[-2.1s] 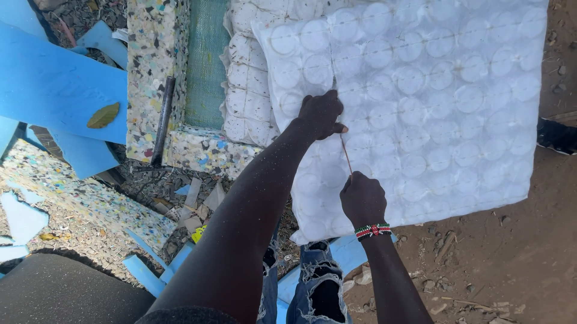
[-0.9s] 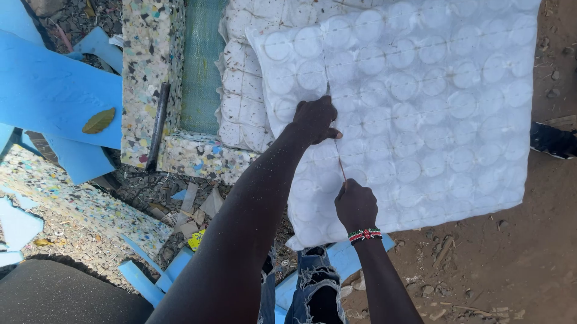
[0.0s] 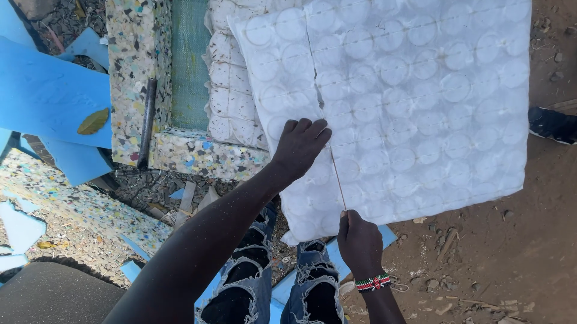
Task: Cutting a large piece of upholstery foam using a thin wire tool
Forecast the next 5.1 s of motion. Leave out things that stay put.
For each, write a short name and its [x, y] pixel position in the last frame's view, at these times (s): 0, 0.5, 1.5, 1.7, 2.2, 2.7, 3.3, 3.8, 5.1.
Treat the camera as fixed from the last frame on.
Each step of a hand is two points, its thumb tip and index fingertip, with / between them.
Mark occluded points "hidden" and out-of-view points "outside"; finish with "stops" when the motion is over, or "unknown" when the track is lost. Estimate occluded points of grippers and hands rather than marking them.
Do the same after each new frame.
orange hacksaw blade: [340, 184] [342, 189] [338, 181] [335, 174] [338, 188] [337, 185] [333, 171] [340, 194] [335, 182]
left hand: [316, 136]/[324, 133] [325, 144]/[326, 144] [332, 143]/[330, 140] [330, 143]/[329, 140] [336, 143]/[324, 144] [331, 146]/[325, 142] [334, 150]/[327, 142] stops
right hand: [343, 215]/[345, 226] [347, 222]/[348, 232] [343, 203]/[343, 216] [339, 192]/[339, 204] [339, 219]/[342, 229] [341, 208]/[341, 223] [338, 190]/[337, 203] [347, 219]/[345, 232] [342, 204]/[341, 216]

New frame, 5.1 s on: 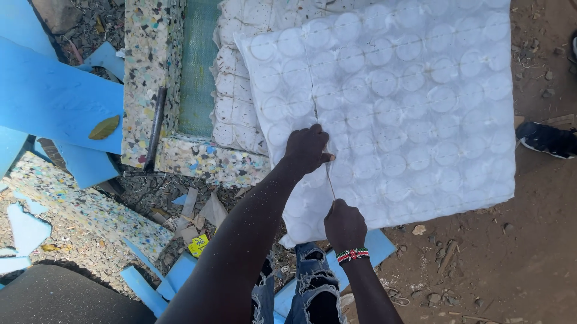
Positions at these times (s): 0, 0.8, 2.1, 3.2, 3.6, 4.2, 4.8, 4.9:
orange hacksaw blade: [331, 184] [330, 185] [333, 192] [332, 181] [335, 189] [337, 205] [337, 206] [337, 211]
right hand: [337, 205]/[337, 217] [333, 205]/[335, 214] [336, 215]/[337, 225] [334, 201]/[336, 209] [336, 201]/[337, 210] [337, 220]/[340, 231] [338, 230]/[341, 240] [339, 237]/[342, 245]

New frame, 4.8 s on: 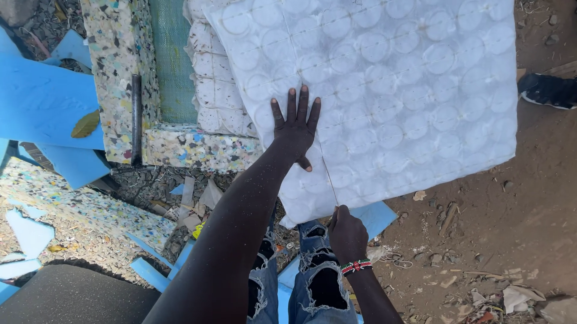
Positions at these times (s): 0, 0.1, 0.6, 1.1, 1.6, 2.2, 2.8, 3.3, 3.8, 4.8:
orange hacksaw blade: [332, 187] [331, 192] [328, 193] [323, 171] [321, 165] [323, 164] [323, 169] [329, 181] [328, 185] [336, 209]
left hand: [308, 176]/[317, 101] [308, 176]/[317, 104] [305, 172]/[310, 150] [307, 171]/[309, 149] [309, 173]/[310, 149] [309, 172]/[309, 149] [308, 171]/[309, 149] [309, 172]/[309, 152] [308, 172]/[306, 153] [309, 169]/[314, 159]
right hand: [334, 211]/[337, 221] [335, 218]/[339, 226] [332, 217]/[333, 223] [325, 190]/[329, 197] [328, 186]/[331, 191] [330, 187]/[333, 193] [329, 186]/[332, 192] [333, 200]/[337, 207] [333, 202]/[335, 212] [342, 230]/[344, 242]

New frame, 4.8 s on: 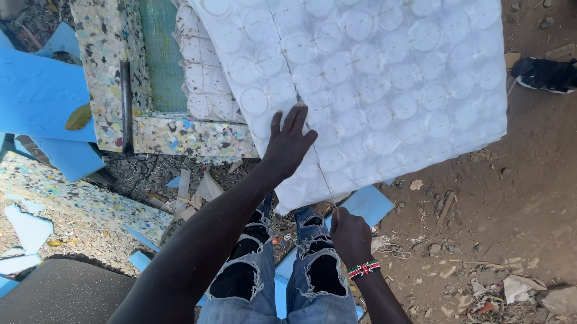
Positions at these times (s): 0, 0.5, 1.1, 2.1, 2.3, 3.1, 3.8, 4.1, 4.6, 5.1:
white pocket spring panel: [359, 67] [358, 65] [359, 70] [354, 70] [352, 69] [334, 48] [346, 39] [343, 34] [341, 46] [333, 56]
orange hacksaw blade: [329, 191] [336, 202] [324, 191] [323, 178] [327, 196] [521, 13] [391, 94] [334, 158] [292, 197] [287, 157]
left hand: [302, 150]/[306, 139] [299, 167]/[308, 156] [303, 173]/[308, 155] [302, 179]/[307, 154] [300, 179]/[306, 156] [310, 91]/[291, 25] [322, 89]/[286, 1] [317, 97]/[294, 42] [275, 156]/[273, 143] [276, 155]/[273, 139]
right hand: [335, 211]/[338, 223] [341, 232]/[341, 234] [327, 210]/[327, 217] [326, 197]/[330, 201] [332, 230]/[332, 231] [518, 5]/[488, 10] [391, 89]/[379, 102] [332, 156]/[321, 162] [290, 206]/[293, 219] [288, 166]/[290, 176]

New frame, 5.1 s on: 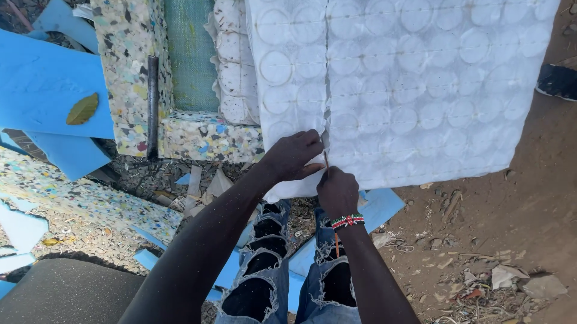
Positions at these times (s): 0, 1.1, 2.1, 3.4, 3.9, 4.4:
white pocket spring panel: [397, 67] [392, 72] [390, 83] [396, 76] [393, 83] [388, 86]
orange hacksaw blade: [327, 167] [330, 200] [334, 228] [334, 214] [330, 198] [326, 202]
left hand: [323, 167]/[319, 151] [319, 148]/[316, 145] [310, 190]/[325, 174] [309, 191]/[330, 173] [307, 192]/[329, 174] [304, 191]/[330, 174]
right hand: [328, 176]/[329, 186] [327, 211]/[329, 216] [334, 246]/[335, 257] [336, 229]/[335, 235] [331, 207]/[332, 208] [328, 212]/[327, 223]

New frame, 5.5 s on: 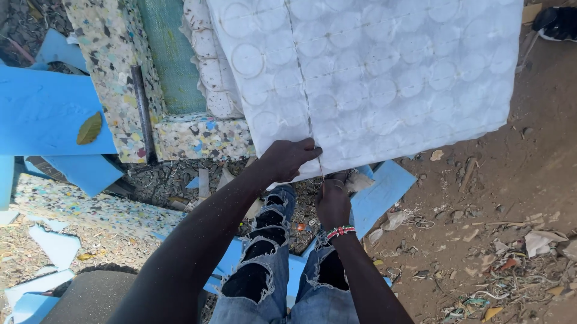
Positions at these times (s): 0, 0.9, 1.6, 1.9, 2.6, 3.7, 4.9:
white pocket spring panel: [368, 54] [362, 38] outside outside hidden hidden hidden
orange hacksaw blade: [323, 177] [360, 230] [500, 239] [482, 223] outside outside outside
left hand: [293, 176]/[317, 152] [304, 167]/[312, 151] [303, 164]/[284, 62] outside outside outside outside
right hand: [321, 197]/[323, 198] [362, 249]/[360, 255] [446, 242]/[439, 229] [445, 269]/[435, 254] [423, 114]/[405, 114] outside/[377, 44] outside/[345, 5]

